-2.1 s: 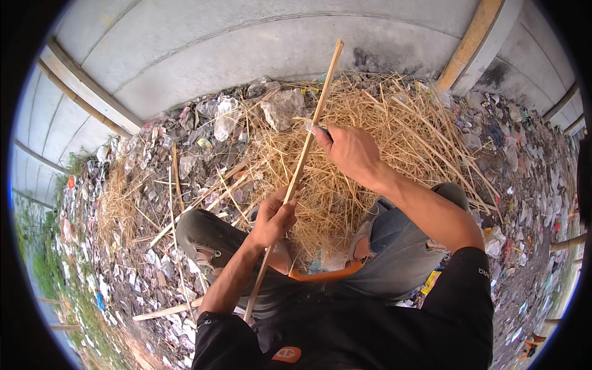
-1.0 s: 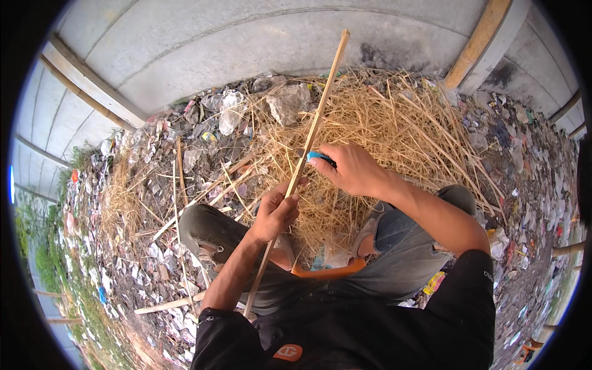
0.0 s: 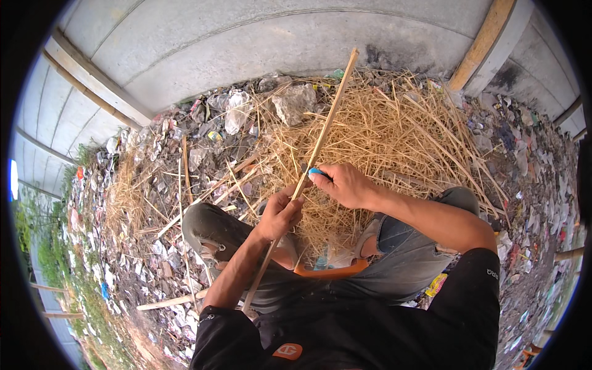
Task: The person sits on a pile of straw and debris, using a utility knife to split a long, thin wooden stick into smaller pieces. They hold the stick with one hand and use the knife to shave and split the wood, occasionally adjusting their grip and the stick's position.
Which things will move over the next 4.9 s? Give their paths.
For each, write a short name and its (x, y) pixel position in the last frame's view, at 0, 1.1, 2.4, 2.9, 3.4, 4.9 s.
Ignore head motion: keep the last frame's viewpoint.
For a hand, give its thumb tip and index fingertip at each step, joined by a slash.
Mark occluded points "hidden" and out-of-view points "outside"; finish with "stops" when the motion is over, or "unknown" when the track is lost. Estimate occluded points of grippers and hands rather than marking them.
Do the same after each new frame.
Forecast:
long thin wooden stick: (301, 183) (301, 173) (308, 177) (302, 176) (306, 183) (300, 170)
blue utility knife: (318, 173) (325, 163) (346, 119) (321, 162) (355, 110) (313, 162)
left hand: (301, 199)/(311, 185) (297, 195)/(304, 181) (303, 192)/(314, 184) (301, 189)/(307, 188) (302, 201)/(309, 193) (295, 189)/(304, 179)
right hand: (312, 177)/(321, 183) (310, 182)/(326, 171) (347, 126)/(355, 130) (323, 154)/(338, 159) (353, 114)/(361, 125) (311, 165)/(324, 181)

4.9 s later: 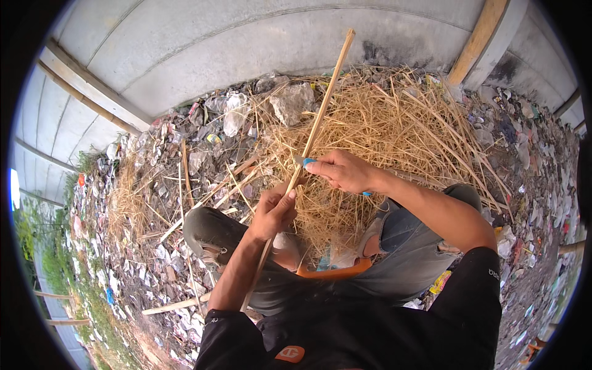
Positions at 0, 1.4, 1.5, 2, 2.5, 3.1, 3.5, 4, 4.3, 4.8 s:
long thin wooden stick: (299, 172) (302, 173) (299, 170) (302, 172) (303, 176) (305, 183) (292, 175) (294, 176) (305, 185) (303, 185)
blue utility knife: (312, 164) (331, 129) (312, 172) (312, 167) (319, 160) (315, 179) (314, 166) (318, 153) (374, 89) (319, 163)
left hand: (294, 192)/(304, 181) (295, 192)/(308, 184) (292, 192)/(304, 182) (300, 206)/(306, 184) (301, 199)/(301, 176) (304, 205)/(304, 184) (294, 198)/(293, 177) (295, 197)/(287, 175) (299, 211)/(294, 188) (297, 211)/(294, 190)
right hand: (310, 167)/(324, 182) (329, 134)/(345, 148) (310, 169)/(327, 179) (310, 170)/(334, 185) (308, 174)/(318, 173) (313, 186)/(318, 179) (306, 180)/(326, 178) (316, 159)/(333, 163) (366, 93)/(378, 107) (322, 164)/(336, 167)

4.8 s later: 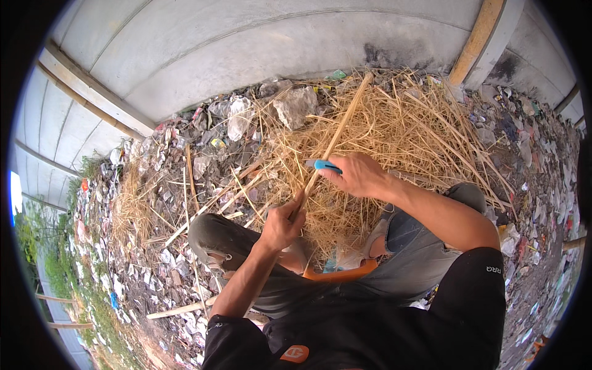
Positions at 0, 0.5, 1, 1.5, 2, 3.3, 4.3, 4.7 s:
blue utility knife: (325, 166) (401, 82) (390, 72) (378, 105) (340, 144) (375, 95) (392, 91) (384, 94)
left hand: (303, 213)/(300, 193) (303, 219)/(299, 195) (309, 221)/(305, 199) (310, 220)/(308, 199) (305, 200)/(311, 192) (316, 208)/(320, 193) (306, 210)/(315, 198) (311, 215)/(318, 201)
right hand: (327, 166)/(341, 169) (392, 81)/(401, 97) (384, 76)/(391, 80) (366, 108)/(380, 125) (330, 149)/(351, 162) (368, 97)/(380, 109) (377, 97)/(387, 89) (383, 95)/(382, 85)

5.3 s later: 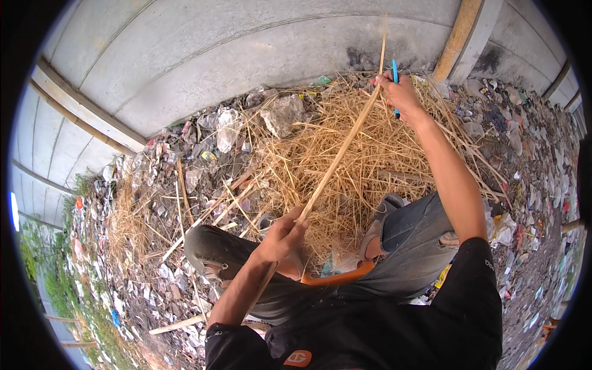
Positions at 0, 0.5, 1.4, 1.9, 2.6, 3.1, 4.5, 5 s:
long thin wooden stick: (312, 202) (309, 201) (292, 193) (301, 200) (298, 202) (300, 203) (301, 202) (306, 203)
blue utility knife: (395, 79) (375, 83) (310, 177) (362, 106) (337, 152) (364, 105) (383, 91) (373, 89)
left hand: (306, 224)/(310, 209) (306, 224)/(308, 209) (290, 203)/(299, 194) (300, 217)/(306, 206) (295, 219)/(302, 208) (294, 222)/(302, 213) (290, 220)/(304, 212) (297, 223)/(307, 215)
right hand: (376, 79)/(378, 86) (372, 86)/(380, 84) (302, 183)/(326, 187) (354, 110)/(373, 124) (328, 160)/(351, 165) (357, 108)/(371, 120) (371, 101)/(374, 86) (372, 96)/(376, 96)

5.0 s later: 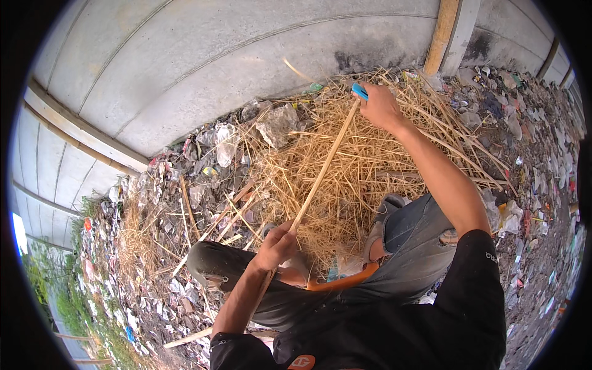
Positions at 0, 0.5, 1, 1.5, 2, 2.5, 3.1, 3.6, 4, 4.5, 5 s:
long thin wooden stick: (302, 211) (288, 206) (287, 204) (302, 200) (287, 207) (296, 214) (295, 215) (298, 215) (301, 214) (311, 214) (304, 219)
blue utility knife: (360, 92) (350, 113) (295, 198) (347, 108) (301, 176) (346, 112) (353, 110) (347, 110) (359, 92) (376, 94) (361, 109)
left hand: (294, 231)/(305, 223) (287, 218)/(294, 206) (287, 212)/(293, 204) (297, 224)/(303, 207) (288, 219)/(292, 203) (294, 232)/(301, 215) (293, 231)/(300, 216) (297, 233)/(303, 219) (298, 232)/(305, 217) (302, 240)/(305, 222) (300, 239)/(303, 221)
right hand: (359, 98)/(363, 98) (341, 117)/(357, 128) (293, 204)/(310, 203) (341, 110)/(353, 120) (304, 174)/(318, 174) (340, 115)/(354, 122) (342, 119)/(347, 106) (349, 112)/(345, 103) (353, 100)/(360, 106) (364, 104)/(370, 108) (350, 114)/(360, 114)

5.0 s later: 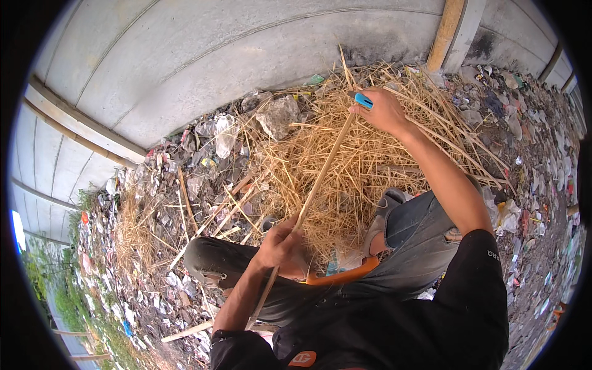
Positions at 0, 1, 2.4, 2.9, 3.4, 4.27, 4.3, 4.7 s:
long thin wooden stick: (304, 212) (282, 200) (296, 213) (295, 212) (299, 217) (276, 198) (277, 199) (285, 200)
blue utility knife: (364, 101) (341, 123) (352, 109) (354, 105) (359, 108) (313, 153) (308, 161) (302, 182)
left hand: (301, 232)/(303, 214) (281, 204)/(289, 193) (295, 226)/(299, 214) (295, 226)/(301, 216) (299, 229)/(303, 214) (278, 202)/(286, 194) (279, 202)/(287, 193) (291, 210)/(284, 195)
right hand: (353, 106)/(363, 106) (332, 130)/(348, 138) (350, 117)/(362, 119) (348, 110)/(346, 95) (362, 110)/(352, 104) (306, 159)/(315, 161) (302, 166)/(313, 168) (301, 177)/(318, 177)

